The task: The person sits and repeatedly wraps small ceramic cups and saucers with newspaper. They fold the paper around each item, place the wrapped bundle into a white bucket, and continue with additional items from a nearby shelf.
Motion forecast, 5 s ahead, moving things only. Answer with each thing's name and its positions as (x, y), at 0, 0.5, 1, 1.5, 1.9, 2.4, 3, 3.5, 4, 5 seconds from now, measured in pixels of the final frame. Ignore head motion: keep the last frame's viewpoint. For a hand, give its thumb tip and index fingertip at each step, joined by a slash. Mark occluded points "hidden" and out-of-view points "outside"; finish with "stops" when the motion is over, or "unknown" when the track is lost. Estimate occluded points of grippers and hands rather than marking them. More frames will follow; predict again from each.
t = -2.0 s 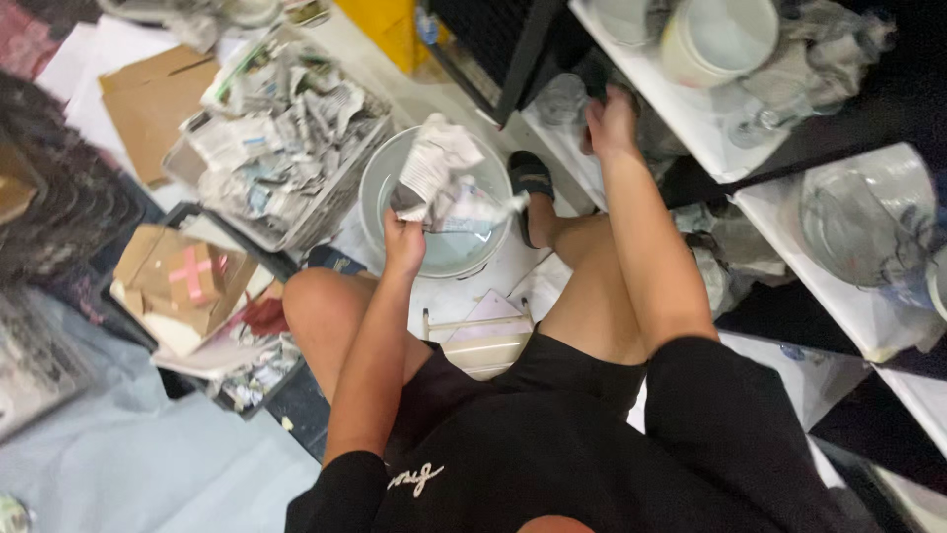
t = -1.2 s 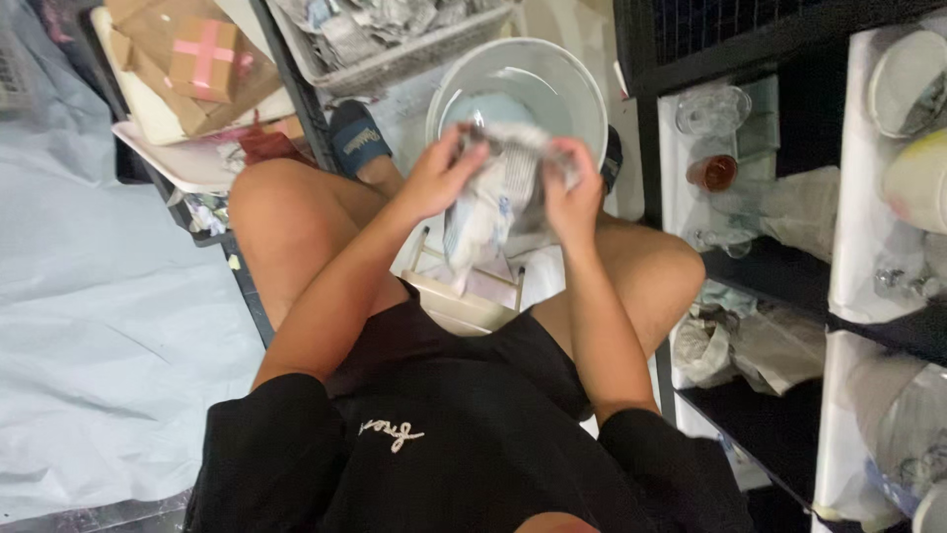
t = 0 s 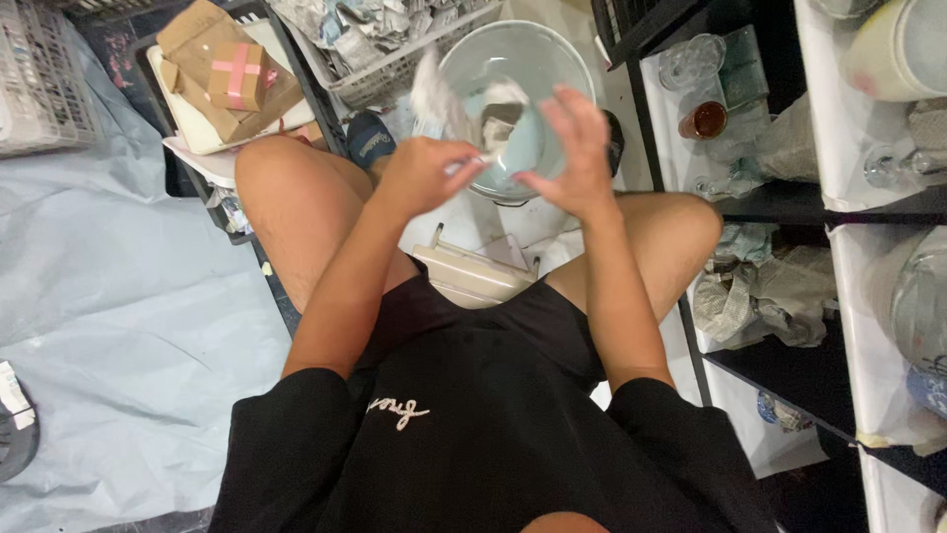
newspaper sheet with blue headlines and black-and-white photos: (466, 111) (539, 157) (518, 117) (516, 125) (500, 101) (506, 126) (503, 148) (492, 154) (515, 180) (512, 163)
left hand: (482, 164)/(479, 156) (460, 139)/(484, 122) (470, 120)/(471, 109) (465, 118)/(455, 91) (429, 98)/(423, 81) (435, 109)/(431, 95) (431, 136)/(434, 125) (412, 128)/(408, 128) (418, 169)/(424, 180) (492, 175)/(492, 163)
right hand: (518, 175)/(543, 105) (574, 179)/(575, 141) (580, 130)/(573, 103) (570, 126)/(562, 116) (572, 129)/(580, 111) (582, 115)/(585, 107) (592, 132)/(592, 119) (608, 136)/(592, 144) (606, 134)/(582, 105) (539, 135)/(539, 119)

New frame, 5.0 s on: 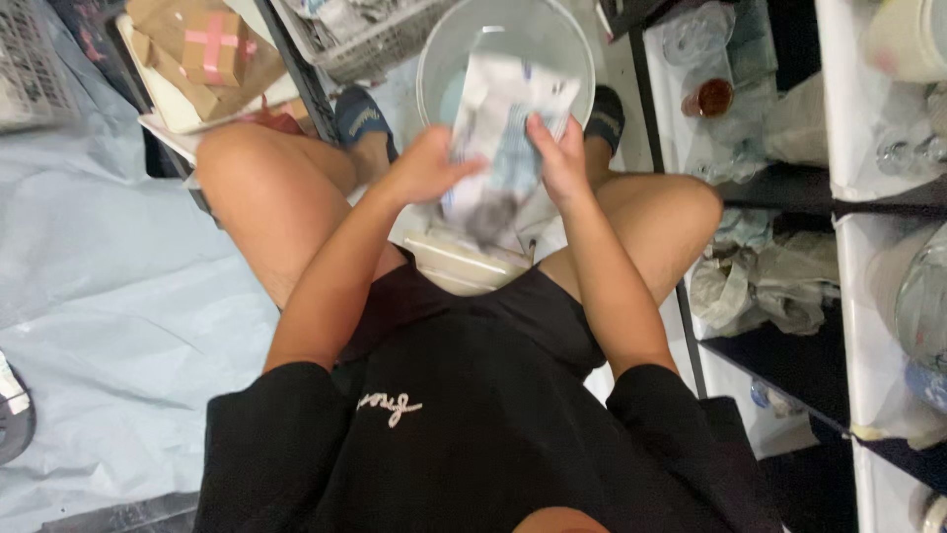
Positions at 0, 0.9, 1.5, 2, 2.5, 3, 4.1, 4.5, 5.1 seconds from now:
newspaper sheet with blue headlines and black-and-white photos: (506, 145) (520, 91) (487, 107) (496, 163) (495, 143) (490, 124) (472, 126) (482, 158) (484, 178)
left hand: (484, 158)/(484, 144) (478, 131)/(478, 127) (475, 127)/(471, 119) (458, 139)/(469, 122) (439, 103)/(444, 78) (471, 115)/(462, 91) (441, 88)/(434, 65) (493, 137)/(489, 128) (481, 138)/(478, 132)
right hand: (534, 115)/(534, 97) (562, 100)/(573, 69) (534, 121)/(528, 113) (547, 139)/(530, 125) (555, 129)/(538, 137) (553, 111)/(545, 75) (503, 144)/(506, 138) (491, 160)/(493, 148) (506, 139)/(509, 135)

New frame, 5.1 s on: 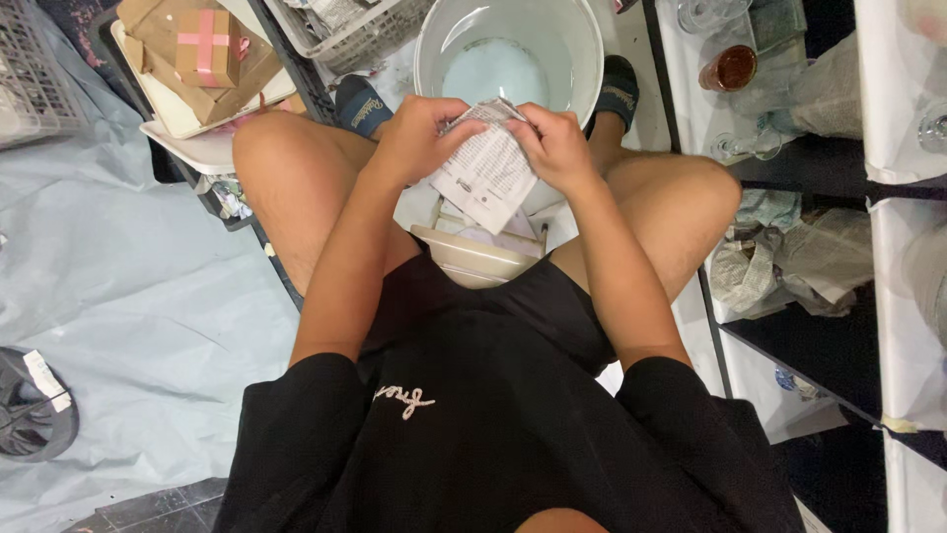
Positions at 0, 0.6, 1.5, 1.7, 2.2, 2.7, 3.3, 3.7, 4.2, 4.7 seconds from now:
newspaper sheet with blue headlines and black-and-white photos: (485, 166) (499, 153) (499, 94) (503, 122) (501, 134) (479, 179) (489, 167) (507, 145) stops
left hand: (481, 124)/(477, 119) (486, 148)/(478, 135) (466, 99)/(468, 79) (466, 106)/(473, 91) (450, 163)/(458, 146) (462, 171)/(469, 167) (473, 170)/(471, 162) (478, 167)/(465, 178) (478, 172)/(474, 171) (475, 182)/(467, 176)
right hand: (508, 125)/(511, 120) (518, 110)/(525, 111) (532, 102)/(527, 89) (533, 108)/(530, 92) (543, 121)/(536, 115) (494, 137)/(490, 148) (504, 125)/(509, 121) (525, 98)/(527, 97) stops

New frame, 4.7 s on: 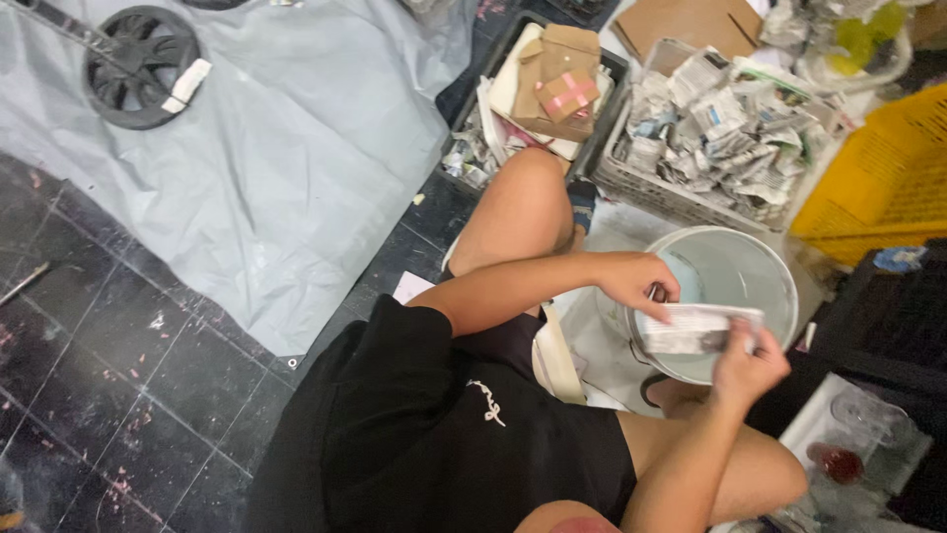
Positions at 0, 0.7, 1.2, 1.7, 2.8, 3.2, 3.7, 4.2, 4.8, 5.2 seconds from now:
newspaper sheet with blue headlines and black-and-white photos: (698, 329) (701, 306) (715, 302) (702, 300) (706, 305) (718, 302) outside hidden hidden hidden
left hand: (666, 322)/(659, 310) (679, 283)/(705, 284) (703, 277)/(726, 290) (707, 277)/(717, 274) (688, 305)/(729, 293) (711, 291)/(714, 286) (711, 251)/(737, 231) (690, 214)/(704, 185) (741, 318)/(781, 297) (761, 389)/(816, 383)
right hand: (735, 318)/(736, 318) (710, 313)/(723, 305) (708, 309)/(732, 290) (708, 304)/(714, 293) (702, 316)/(717, 304) (715, 311)/(723, 300) (943, 272)/outside (689, 201)/(734, 172) (772, 332)/(833, 324) (799, 438)/(863, 461)

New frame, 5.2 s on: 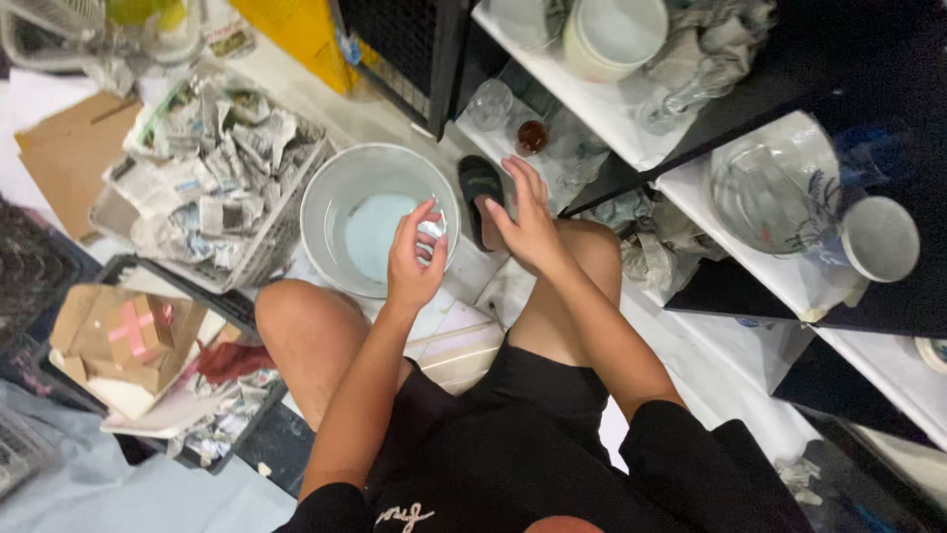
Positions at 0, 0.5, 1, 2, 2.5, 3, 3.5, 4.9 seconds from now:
newspaper sheet with blue panels and a colour photo: (651, 259) (651, 259) (651, 259) (597, 244) (591, 249) (409, 258) (362, 297) (369, 275)
left hand: (443, 237)/(432, 197) (458, 241)/(455, 206) (475, 249)/(484, 231) (480, 264)/(489, 247) (475, 273)/(482, 251) (395, 269)/(400, 269) (356, 296)/(344, 283) (353, 284)/(345, 266)
right hand: (491, 202)/(507, 158) (530, 219)/(553, 179) (588, 256)/(591, 241) (578, 265)/(615, 237) (620, 257)/(595, 239) (434, 253)/(427, 235) (384, 326)/(368, 291) (395, 258)/(387, 236)

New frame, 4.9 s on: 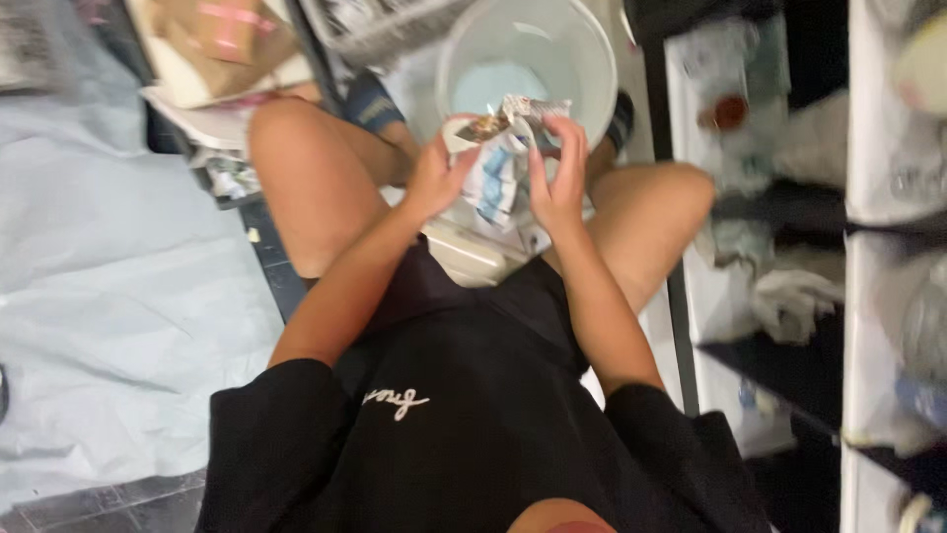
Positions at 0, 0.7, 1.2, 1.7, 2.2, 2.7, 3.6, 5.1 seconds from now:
newspaper sheet with blue panels and a colour photo: (505, 155) (585, 212) (562, 204) (571, 198) (546, 174) (520, 135) (504, 99) (518, 132)
small pale green ceramic bowl: hidden hidden (730, 304) (713, 292) (751, 285) stops
left hand: (474, 153)/(476, 129) (548, 211)/(562, 182) (514, 170)/(522, 154) (523, 158)/(531, 149) (520, 154)/(529, 117) (480, 140)/(476, 100) (417, 72)/(415, 61) (429, 107)/(436, 105)
right hand: (537, 154)/(549, 126) (590, 226)/(595, 199) (721, 314)/(718, 303) (714, 297)/(701, 285) (697, 239)/(732, 219) (570, 97)/(567, 98) (599, 103)/(594, 108) (599, 114)/(597, 113)

